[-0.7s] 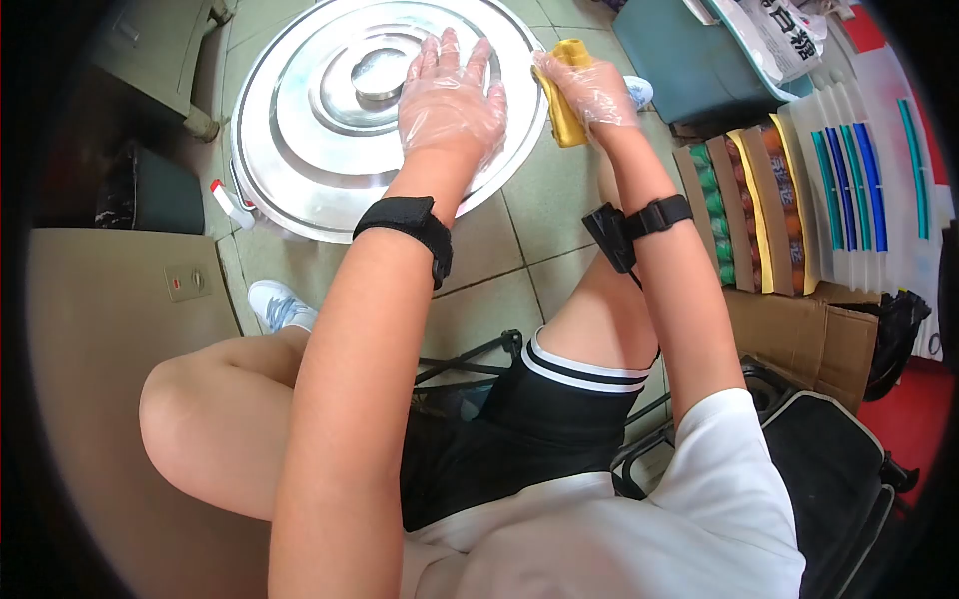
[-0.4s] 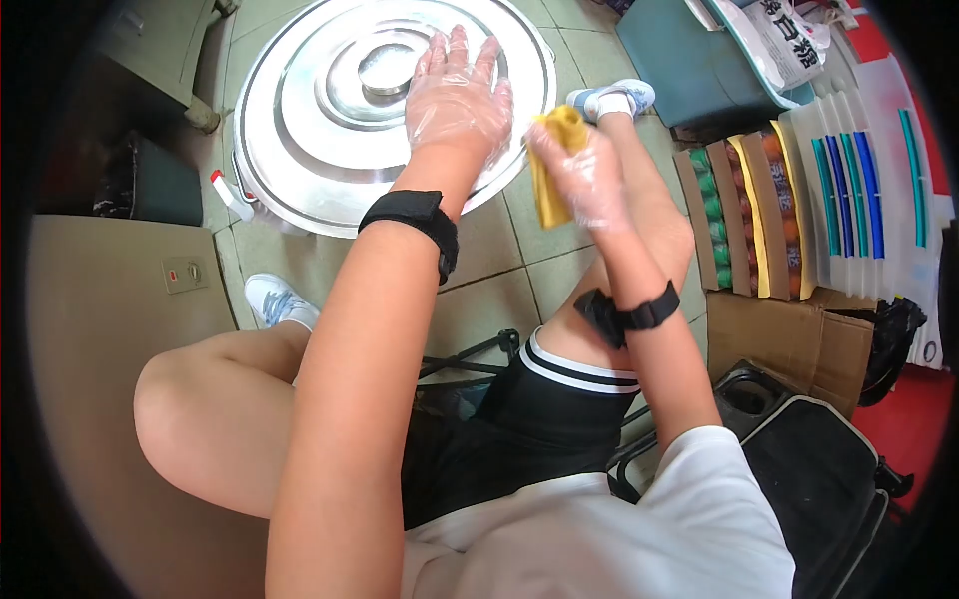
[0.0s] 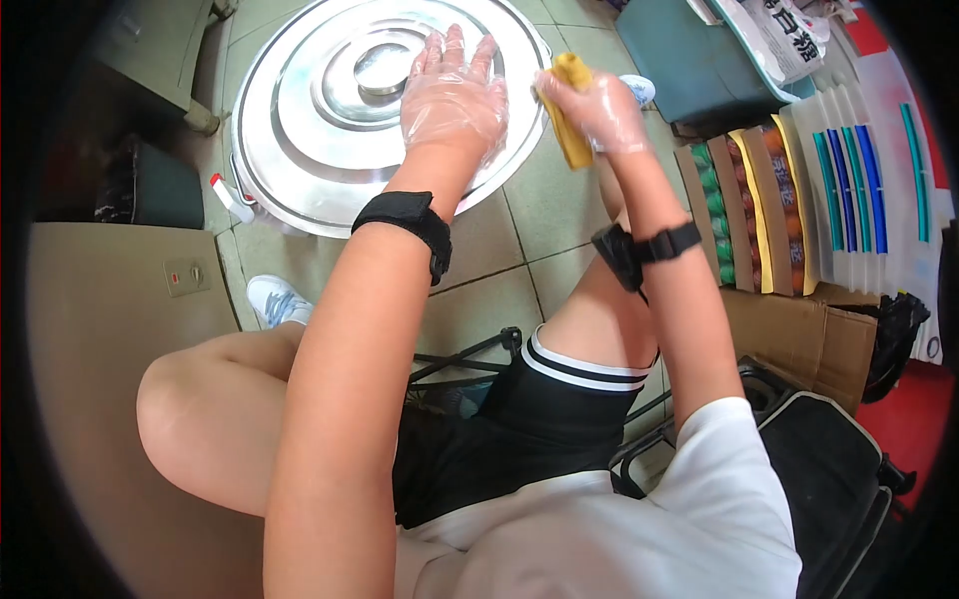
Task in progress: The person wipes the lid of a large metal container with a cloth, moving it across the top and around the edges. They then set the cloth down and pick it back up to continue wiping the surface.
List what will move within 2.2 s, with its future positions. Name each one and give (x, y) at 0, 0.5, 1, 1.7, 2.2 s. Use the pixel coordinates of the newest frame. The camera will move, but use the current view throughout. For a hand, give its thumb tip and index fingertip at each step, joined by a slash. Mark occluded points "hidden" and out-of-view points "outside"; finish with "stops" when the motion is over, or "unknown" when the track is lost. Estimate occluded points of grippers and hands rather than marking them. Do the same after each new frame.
yellow cloth: (566, 108) (541, 176) (565, 93) (548, 171) (550, 170)
right hand: (541, 83)/(567, 97) (512, 148)/(529, 153) (535, 64)/(564, 79) (527, 137)/(529, 138) (527, 141)/(529, 139)

